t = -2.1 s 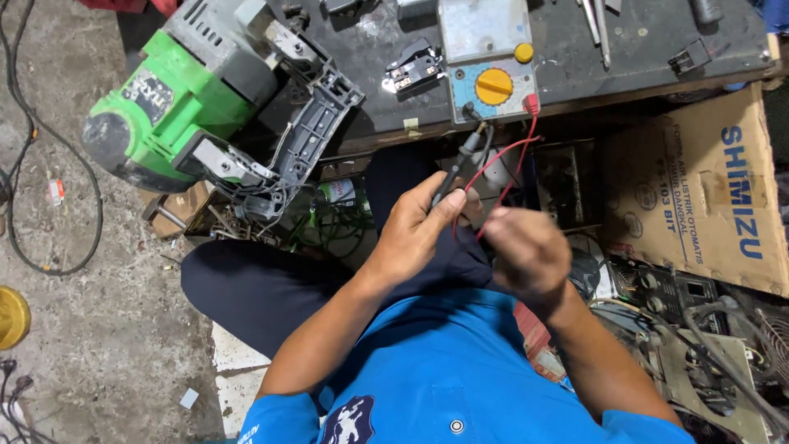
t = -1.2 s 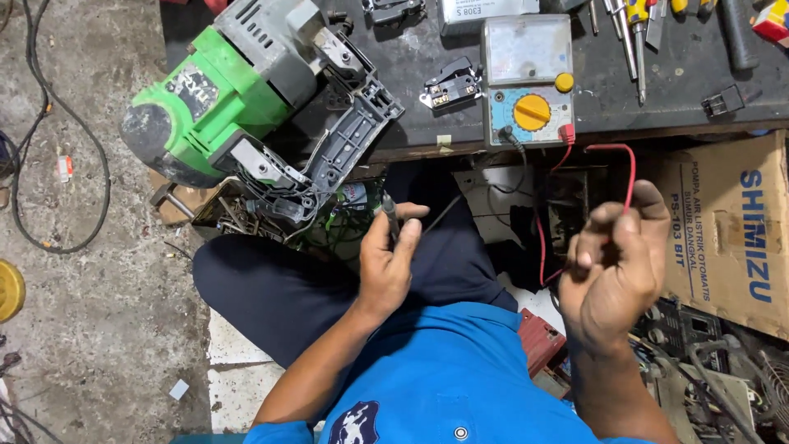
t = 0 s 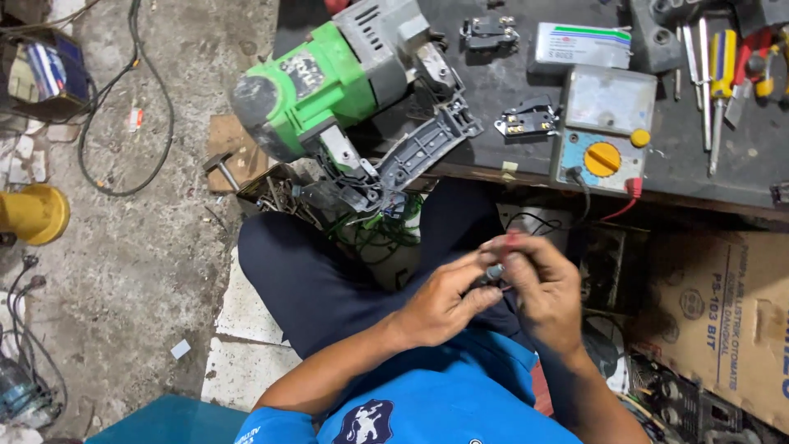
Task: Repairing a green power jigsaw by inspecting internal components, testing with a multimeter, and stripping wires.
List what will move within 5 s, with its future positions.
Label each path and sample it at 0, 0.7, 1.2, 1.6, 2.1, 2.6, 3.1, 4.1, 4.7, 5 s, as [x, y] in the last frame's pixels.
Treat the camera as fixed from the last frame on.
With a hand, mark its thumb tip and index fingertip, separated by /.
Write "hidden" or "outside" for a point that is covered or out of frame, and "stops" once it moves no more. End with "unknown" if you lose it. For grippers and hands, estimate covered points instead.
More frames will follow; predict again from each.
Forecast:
black multimeter probe: [493, 274] [446, 225] [463, 242] [471, 241] hidden hidden hidden hidden [490, 232] [487, 211]
red multimeter probe: [512, 242] [508, 238] [490, 243] [492, 240] [485, 241] [515, 148] [519, 138] [562, 184] [502, 252] [505, 256]
black trigger switch: [528, 118] [528, 118] [528, 118] [528, 118] [528, 118] [528, 117] [530, 116] [513, 140] stops
left hand: [495, 285]/[499, 283] [442, 234]/[452, 199] [462, 246]/[480, 222] [467, 245]/[481, 229] [467, 236]/[474, 231] [443, 231]/[453, 224] [423, 232]/[436, 226] [444, 231]/[454, 229] [472, 215]/[494, 195] [492, 222]/[513, 215]
right hand: [518, 252]/[504, 243] [511, 243]/[508, 231] [497, 246]/[495, 232] [501, 242]/[494, 232] [492, 243]/[485, 232] [513, 150]/[527, 124] [499, 130]/[547, 112] [532, 173]/[536, 162] [475, 258]/[486, 259] [474, 263]/[489, 260]

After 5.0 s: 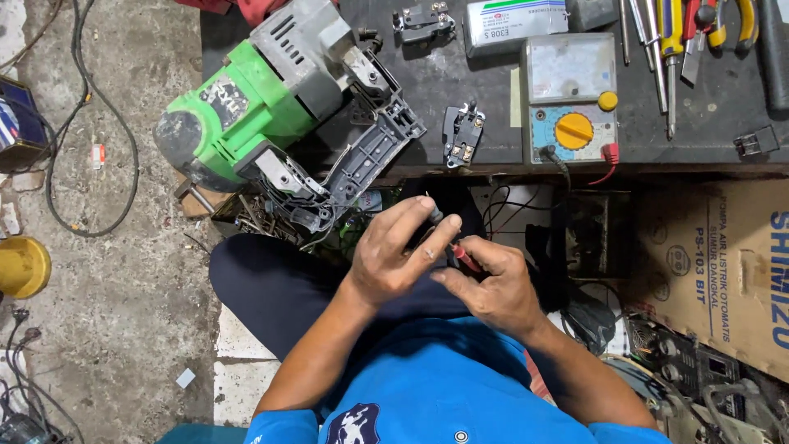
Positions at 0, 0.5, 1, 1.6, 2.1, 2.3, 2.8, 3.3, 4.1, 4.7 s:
black multimeter probe: [435, 220] [415, 200] [419, 182] [418, 176] [419, 173] [420, 172] [425, 169] [422, 172] [421, 172] [428, 174]
red multimeter probe: [466, 259] [551, 217] [522, 238] [521, 187] [505, 178] [505, 177] [507, 177] [505, 179] [508, 172] [511, 175]
left hand: [442, 230]/[461, 221] [439, 185]/[439, 165] [449, 168]/[448, 150] [446, 163]/[446, 146] [445, 161]/[446, 144] [445, 160]/[447, 143] [448, 161]/[450, 146] [449, 159]/[450, 146] [447, 158]/[450, 145] [458, 163]/[458, 152]
right hand: [435, 271]/[451, 265] [537, 230]/[553, 200] [497, 221]/[507, 194] [494, 173]/[498, 159] [481, 166]/[484, 154] [479, 166]/[481, 153] [478, 163]/[480, 152] [480, 165]/[478, 153] [483, 159]/[483, 146] [482, 156]/[480, 144]

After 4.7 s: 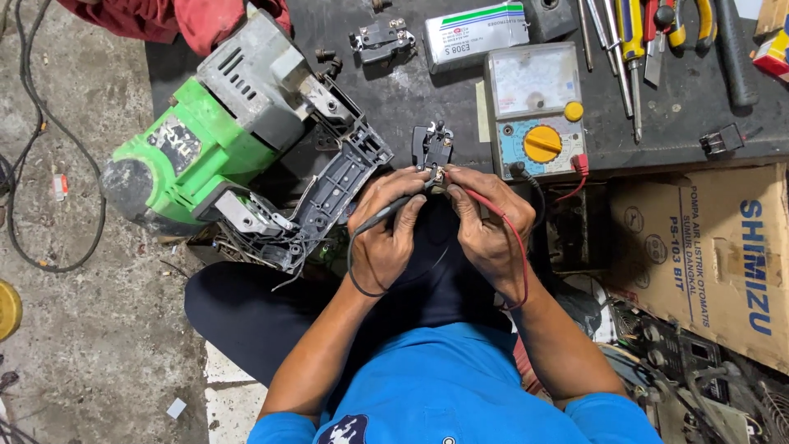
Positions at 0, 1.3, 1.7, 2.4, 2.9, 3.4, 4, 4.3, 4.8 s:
black multimeter probe: [396, 206] [399, 207] [397, 208] [398, 206] [398, 206] [399, 207] [429, 247] [455, 226] [486, 199]
red multimeter probe: [481, 200] [478, 176] [475, 175] [474, 175] [475, 176] [475, 178] [458, 229] [481, 215] [529, 227]
left hand: [426, 193]/[424, 181] [427, 194]/[427, 183] [426, 194]/[427, 181] [427, 192]/[428, 181] [427, 193]/[429, 182] [427, 193]/[428, 183] [428, 220]/[432, 202] [431, 210]/[431, 177] [458, 189]/[420, 138]
right hand: [450, 182]/[447, 170] [460, 163]/[465, 148] [458, 163]/[463, 146] [456, 163]/[461, 147] [457, 164]/[460, 149] [459, 165]/[460, 148] [435, 241]/[429, 227] [451, 226]/[453, 219] [494, 216]/[510, 204]

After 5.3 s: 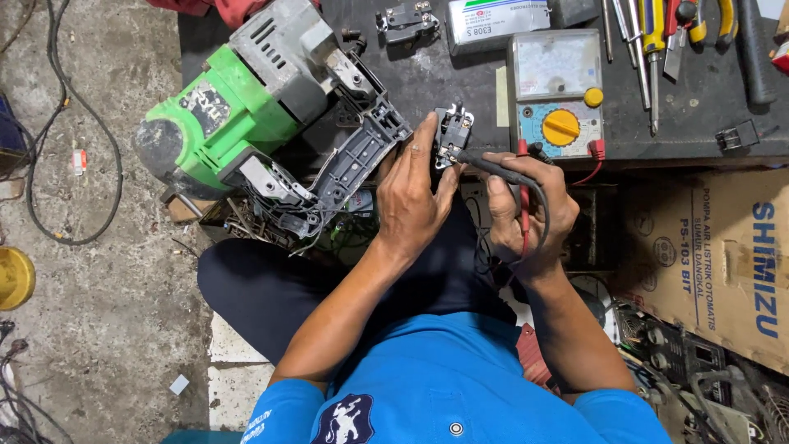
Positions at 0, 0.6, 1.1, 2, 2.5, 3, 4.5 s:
black multimeter probe: [485, 164] [475, 145] [453, 142] [455, 133] [468, 122] [481, 114] [497, 106]
red multimeter probe: [524, 191] [504, 166] [514, 163] [498, 117] [496, 102] [503, 117] [508, 114]
left hand: [459, 164]/[435, 115] [456, 163]/[445, 122] [448, 153]/[456, 135] [449, 150]/[454, 133] [455, 145]/[459, 122] [459, 146]/[461, 121] [482, 132]/[448, 109]
right hand: [497, 175]/[508, 162] [473, 152]/[475, 135] [497, 147]/[487, 122] [490, 116]/[489, 109] [481, 123]/[466, 109] [460, 119]/[461, 111] [475, 112]/[477, 112]

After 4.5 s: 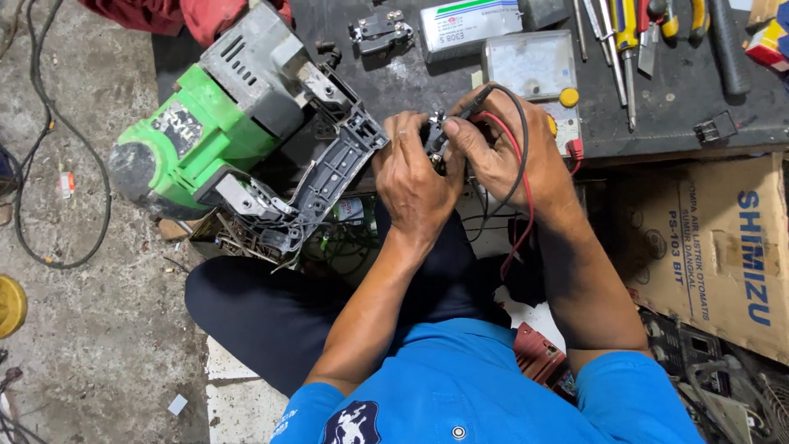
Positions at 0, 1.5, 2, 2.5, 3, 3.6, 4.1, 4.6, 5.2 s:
black multimeter probe: [467, 111] [476, 105] [473, 105] [473, 107] [473, 111] [502, 133] [470, 176] [488, 138] [468, 151]
red multimeter probe: [478, 118] [487, 113] [484, 113] [485, 115] [485, 117] [518, 139] [481, 160] [501, 123] [474, 154]
left hand: [455, 138]/[421, 116] [454, 144]/[430, 126] [453, 144]/[436, 132] [456, 146]/[435, 135] [457, 146]/[434, 139] [451, 144]/[426, 127] [444, 163]/[413, 127] [402, 278]/[394, 270] [318, 287]/[311, 282]
right hand: [445, 119]/[449, 118] [450, 118]/[450, 113] [446, 118]/[447, 112] [448, 116]/[449, 111] [448, 115]/[452, 110] [515, 137]/[507, 126] [463, 200]/[460, 180] [483, 164]/[470, 145] [481, 133]/[463, 108]

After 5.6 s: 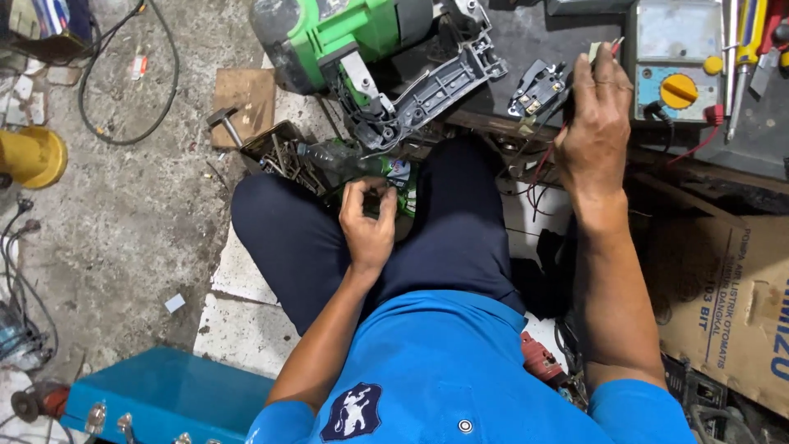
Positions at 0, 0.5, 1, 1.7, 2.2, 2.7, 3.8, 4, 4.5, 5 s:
black multimeter probe: [565, 99] [566, 95] [568, 97] [574, 90] [577, 87] [574, 56] [564, 51] stops
red multimeter probe: [614, 49] [571, 119] [573, 121] [572, 122] [571, 121] [576, 72] [569, 61] stops
green power cord with blue and brown wire ends: [376, 175] [376, 175] [384, 189] [306, 151] [369, 105] [369, 71] [354, 99] [349, 102] [341, 105] [314, 92]
left hand: [390, 189]/[386, 187] [410, 178]/[395, 154] [399, 195]/[391, 194] [300, 144]/[301, 135] [372, 73]/[377, 72] [366, 44]/[370, 43] [346, 77]/[350, 72] [339, 80]/[346, 75] [337, 102]/[334, 79] [306, 90]/[306, 79]
right hand: [598, 121]/[586, 52] [598, 120]/[591, 52] [594, 118]/[589, 61] [592, 116]/[591, 63] [585, 121]/[585, 62] [585, 86]/[575, 57] [422, 92]/[421, 81] [423, 78]/[418, 72] [423, 65]/[414, 58] [409, 75]/[402, 74]

